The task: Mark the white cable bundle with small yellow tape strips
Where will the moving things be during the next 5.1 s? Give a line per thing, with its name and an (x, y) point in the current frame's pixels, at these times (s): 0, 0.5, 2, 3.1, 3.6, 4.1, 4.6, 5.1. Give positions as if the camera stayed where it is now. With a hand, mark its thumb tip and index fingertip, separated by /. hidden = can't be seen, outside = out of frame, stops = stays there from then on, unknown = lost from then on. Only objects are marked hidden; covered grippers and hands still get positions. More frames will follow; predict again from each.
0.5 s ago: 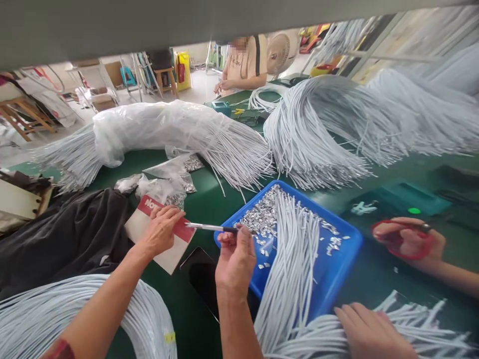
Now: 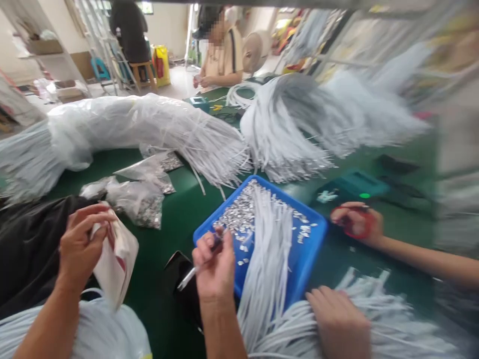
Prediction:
black and clear pen: hidden (183, 250) (147, 252) hidden (147, 220) (150, 224) (156, 229) (150, 229)
red and beige notebook: (117, 259) (135, 252) (128, 252) (131, 255) (125, 263) stops
left hand: (111, 224)/(115, 219) (110, 218)/(113, 209) (130, 235)/(123, 241) (108, 215)/(121, 210) (137, 233)/(141, 243) (126, 245)/(132, 258) (143, 246)/(150, 238) (129, 242)/(135, 255)

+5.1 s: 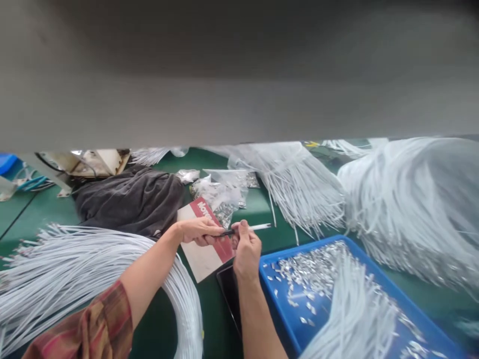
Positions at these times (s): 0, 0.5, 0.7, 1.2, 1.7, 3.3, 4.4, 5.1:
black and clear pen: (243, 229) (303, 242) (305, 234) (334, 240) hidden (222, 326) (264, 288) (196, 271)
left hand: (228, 230)/(219, 241) (220, 220)/(212, 228) (219, 213)/(212, 221) (214, 203)/(212, 203) (210, 202)/(212, 201) (205, 199)/(202, 197) (198, 195)/(200, 193) (198, 196)/(200, 195)
right hand: (240, 219)/(231, 229) (300, 228)/(299, 217) (300, 230)/(299, 215) (344, 244)/(330, 223) (341, 237)/(320, 223) (209, 320)/(199, 310) (251, 279)/(240, 264) outside

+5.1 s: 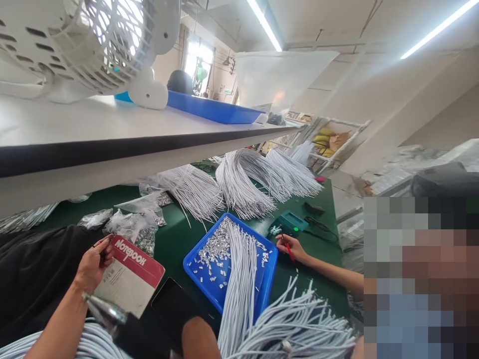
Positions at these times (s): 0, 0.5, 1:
black and clear pen: (123, 324) (107, 341) hidden
right hand: (288, 238)/(298, 237) (281, 250)/(285, 241) (205, 218)/(193, 211)

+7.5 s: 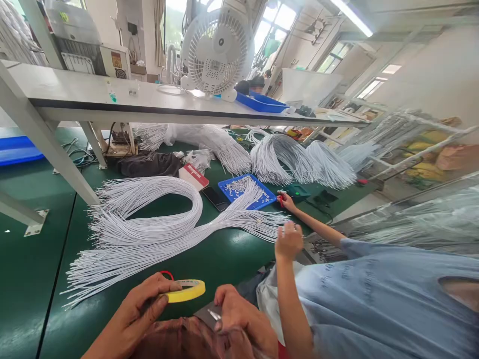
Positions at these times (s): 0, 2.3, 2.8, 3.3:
yellow tape roll: (183, 290) (194, 303) (203, 298) (231, 276)
left hand: (165, 299)/(181, 285) (176, 317)/(191, 300) (186, 313)/(195, 292) unknown

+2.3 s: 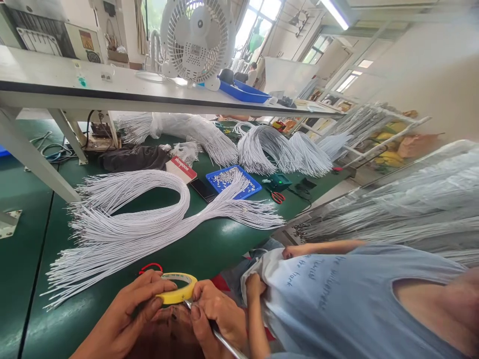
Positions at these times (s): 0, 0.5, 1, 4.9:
black and clear pen: hidden hidden (251, 305) (258, 291)
yellow tape roll: (175, 288) (186, 283) (213, 260) (203, 258)
left hand: (157, 303)/(172, 286) (168, 299)/(178, 278) unknown

